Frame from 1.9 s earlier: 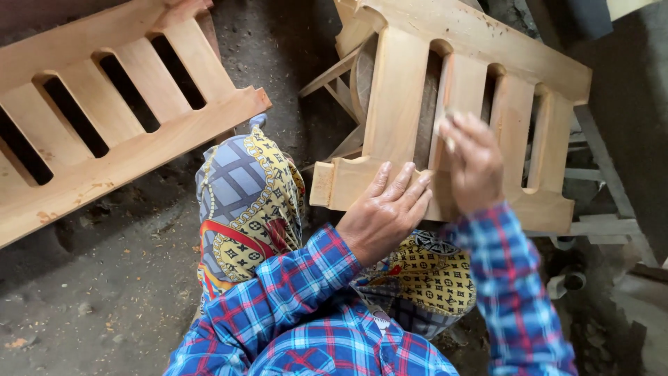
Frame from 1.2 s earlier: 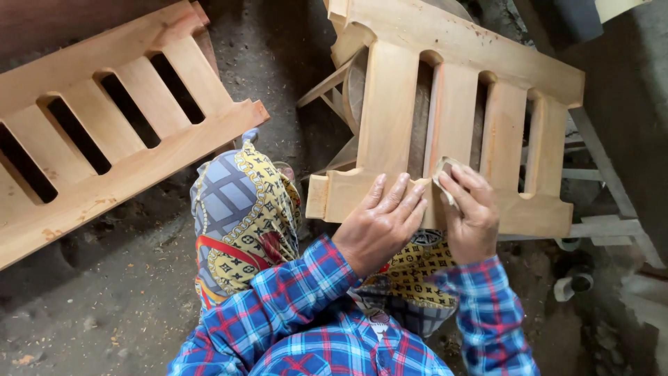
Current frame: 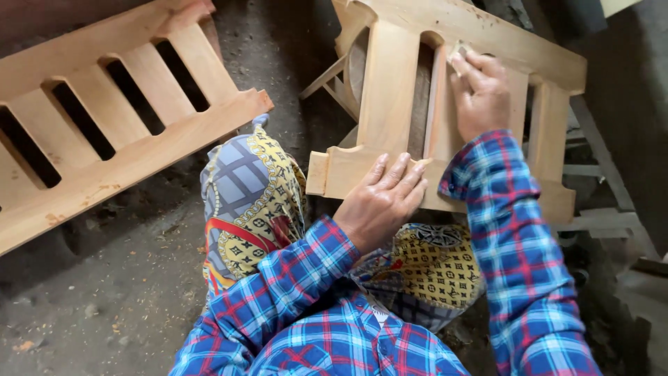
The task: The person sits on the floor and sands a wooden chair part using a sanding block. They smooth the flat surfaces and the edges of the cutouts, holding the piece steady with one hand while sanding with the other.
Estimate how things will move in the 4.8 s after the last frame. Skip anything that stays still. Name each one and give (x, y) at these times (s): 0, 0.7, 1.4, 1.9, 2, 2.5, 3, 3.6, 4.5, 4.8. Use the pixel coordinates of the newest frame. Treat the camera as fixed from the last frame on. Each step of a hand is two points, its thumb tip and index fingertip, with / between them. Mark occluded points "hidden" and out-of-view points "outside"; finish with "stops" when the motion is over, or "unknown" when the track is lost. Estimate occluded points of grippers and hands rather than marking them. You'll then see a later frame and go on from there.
short wooden chair panel with three slots: (472, 110) (472, 107) (467, 106) (475, 119) (483, 118) (545, 136) (528, 128) (545, 125) (534, 125) (545, 129)
folded maroon sandpaper: (458, 56) (445, 62) (446, 93) (450, 136) (454, 161) (481, 189) (459, 148) (471, 163) (470, 164) (498, 73)
left hand: (413, 197)/(428, 177) (419, 199)/(428, 187) (417, 194)/(428, 178) (421, 205)/(432, 186) (435, 214)/(440, 184) (501, 187)/(508, 179) (465, 173)/(481, 160) (472, 188)/(487, 171) (467, 187)/(485, 175) (499, 97)/(494, 90)
right hand: (449, 77)/(450, 58) (448, 73)/(447, 64) (444, 106)/(443, 91) (447, 154)/(447, 138) (448, 178)/(448, 162) (503, 195)/(510, 161) (445, 213)/(476, 187) (460, 216)/(489, 195) (451, 219)/(481, 205) (461, 216)/(489, 204)

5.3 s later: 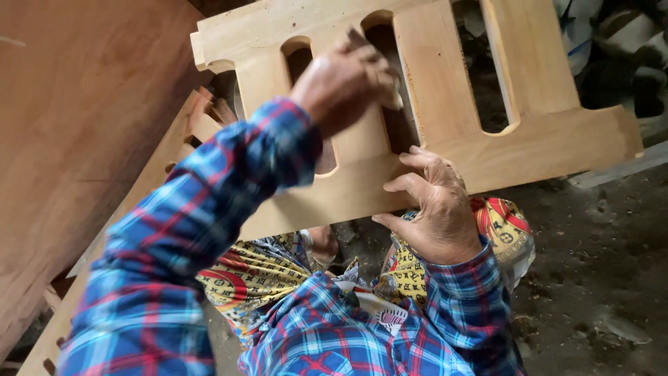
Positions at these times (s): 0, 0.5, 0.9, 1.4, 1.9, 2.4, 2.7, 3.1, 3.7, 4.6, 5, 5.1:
short wooden chair panel with three slots: (384, 89) (377, 90) (351, 96) (359, 99) (363, 92) (362, 98) (360, 98) (361, 101) (359, 99) (359, 94) (337, 116) (330, 122)
folded maroon sandpaper: (376, 68) (366, 130) (280, 143) (328, 89) (340, 141) (336, 43) (329, 175) (327, 33) (327, 110) (341, 57) (331, 153) (327, 167)
left hand: (387, 92)/(386, 98) (373, 145)/(388, 142) (274, 165)/(287, 137) (340, 110)/(347, 94) (353, 155)/(356, 139) (347, 61)/(353, 46) (336, 196)/(352, 170) (340, 53)/(349, 45) (324, 124)/(341, 107) (345, 72)/(355, 59) (341, 177)/(355, 154) (329, 195)/(345, 173)
right hand: (377, 219)/(391, 189) (374, 216)/(375, 155) (344, 207)/(344, 170) (339, 217)/(345, 172) (347, 213)/(367, 172) (350, 217)/(359, 176) (351, 219)/(365, 192) (356, 218)/(360, 187) (358, 220)/(362, 192) (354, 215)/(361, 190) (355, 210)/(392, 147) (355, 201)/(403, 131)

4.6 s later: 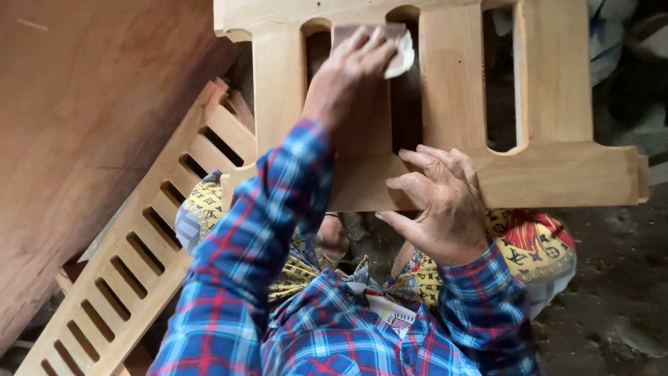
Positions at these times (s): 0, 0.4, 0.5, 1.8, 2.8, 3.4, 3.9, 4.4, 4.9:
short wooden chair panel with three slots: (401, 88) (392, 97) (390, 98) (353, 111) (343, 95) (340, 96) (345, 99) (350, 102) (352, 101)
folded maroon sandpaper: (376, 49) (363, 148) (360, 162) (334, 51) (323, 101) (310, 60) (319, 83) (331, 136) (345, 28)
left hand: (379, 65)/(390, 52) (370, 174)/(387, 150) (360, 191)/(379, 170) (318, 221)/(323, 202) (319, 218)/(321, 199) (314, 215)/(318, 199) (315, 218)/(321, 201) (318, 219)/(327, 202) (319, 213)/(326, 199)
right hand: (381, 213)/(392, 188) (386, 208)/(431, 145) (387, 200)/(444, 129) (336, 71)/(340, 57) (331, 127)/(317, 111) (305, 80)/(311, 71) (328, 102)/(320, 90) (342, 159)/(328, 143) (354, 52)/(347, 40)

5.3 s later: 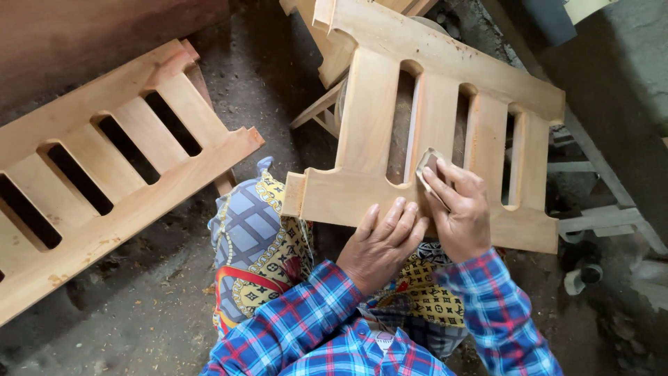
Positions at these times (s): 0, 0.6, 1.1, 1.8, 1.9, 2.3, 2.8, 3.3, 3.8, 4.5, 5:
short wooden chair panel with three slots: (449, 140) (451, 139) (452, 137) (458, 146) (459, 147) (467, 154) (467, 148) (456, 143) (458, 144) (456, 146) (462, 143)
folded maroon sandpaper: (429, 164) (440, 117) (415, 106) (455, 175) (505, 183) (529, 191) (488, 191) (468, 179) (484, 126) (485, 99) (474, 168)
left hand: (407, 236)/(426, 223) (408, 236)/(425, 222) (409, 233)/(425, 221) (416, 262)/(429, 254) (410, 276)/(421, 268) (370, 221)/(370, 224) (360, 195)/(346, 192) (348, 187)/(342, 191) (360, 189)/(354, 196) (353, 189)/(348, 186) (359, 191)/(352, 188)
right hand: (425, 190)/(423, 172) (441, 138)/(436, 123) (416, 127)/(412, 114) (448, 188)/(448, 173) (498, 190)/(498, 178) (525, 200)/(529, 187) (479, 210)/(483, 196) (463, 195)/(466, 185) (481, 145)/(480, 130) (481, 121)/(482, 107) (475, 184)/(473, 174)

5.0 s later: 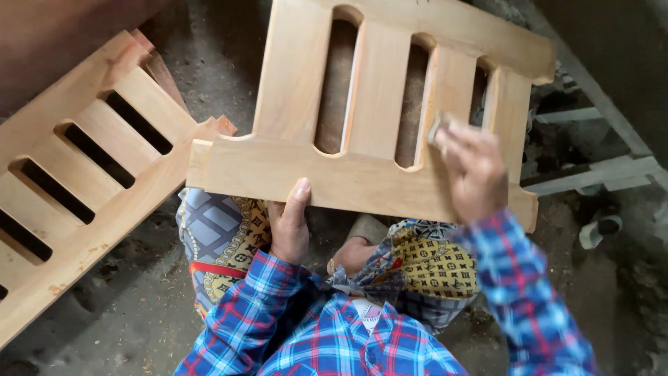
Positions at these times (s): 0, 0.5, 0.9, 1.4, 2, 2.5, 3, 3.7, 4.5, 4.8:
folded maroon sandpaper: (438, 129) (441, 118) (428, 98) (416, 143) (416, 76) (416, 102) (417, 130) (422, 56) (434, 231) (441, 216)
left hand: (302, 172)/(297, 170) (305, 173)/(295, 168) (301, 171)/(293, 168) (304, 174)/(297, 172) (302, 180)/(304, 161) (303, 169)/(298, 167) (302, 169)/(298, 168) (301, 177)/(305, 157) (430, 256)/(414, 200) (448, 204)/(443, 210)
right hand: (442, 147)/(438, 136) (442, 140)/(438, 126) (432, 119)/(428, 107) (412, 165)/(408, 151) (423, 93)/(412, 89) (418, 119)/(415, 115) (423, 154)/(417, 143) (434, 75)/(422, 63) (458, 219)/(451, 204) (481, 222)/(455, 207)

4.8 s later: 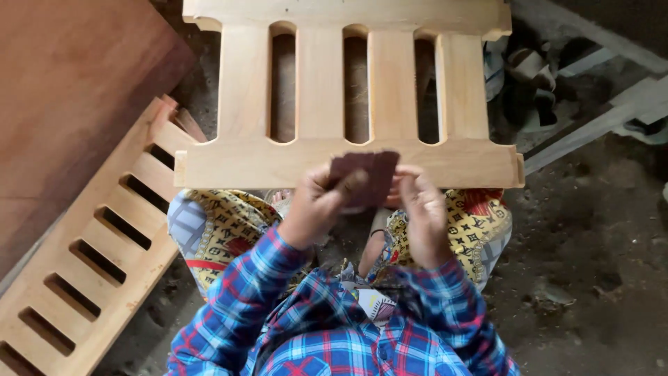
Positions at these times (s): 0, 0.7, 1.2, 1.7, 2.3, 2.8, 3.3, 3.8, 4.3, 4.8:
short wooden chair panel with three slots: (351, 90) (346, 93) (345, 95) (346, 95) (345, 92) (345, 91) (346, 91) (345, 94) (350, 92) (337, 88)
folded maroon sandpaper: (365, 180) (402, 71) (408, 153) (411, 55) (418, 60) (428, 96) (428, 109) (421, 118) (408, 47) (387, 80)
left hand: (367, 167)/(366, 174) (401, 93)/(424, 73) (414, 178)/(434, 153) (416, 87)/(434, 51) (421, 77)/(434, 69) (419, 121)/(430, 130) (435, 134)/(440, 144) (421, 149)/(441, 146) (409, 76)/(422, 64) (376, 89)/(407, 77)
right hand: (408, 179)/(389, 171) (474, 129)/(485, 114) (473, 132)/(491, 110) (475, 134)/(494, 113) (480, 134)/(494, 115) (481, 135)/(495, 114) (482, 135)/(494, 113) (482, 136)/(492, 114) (492, 132)/(521, 106) (453, 106)/(476, 125)

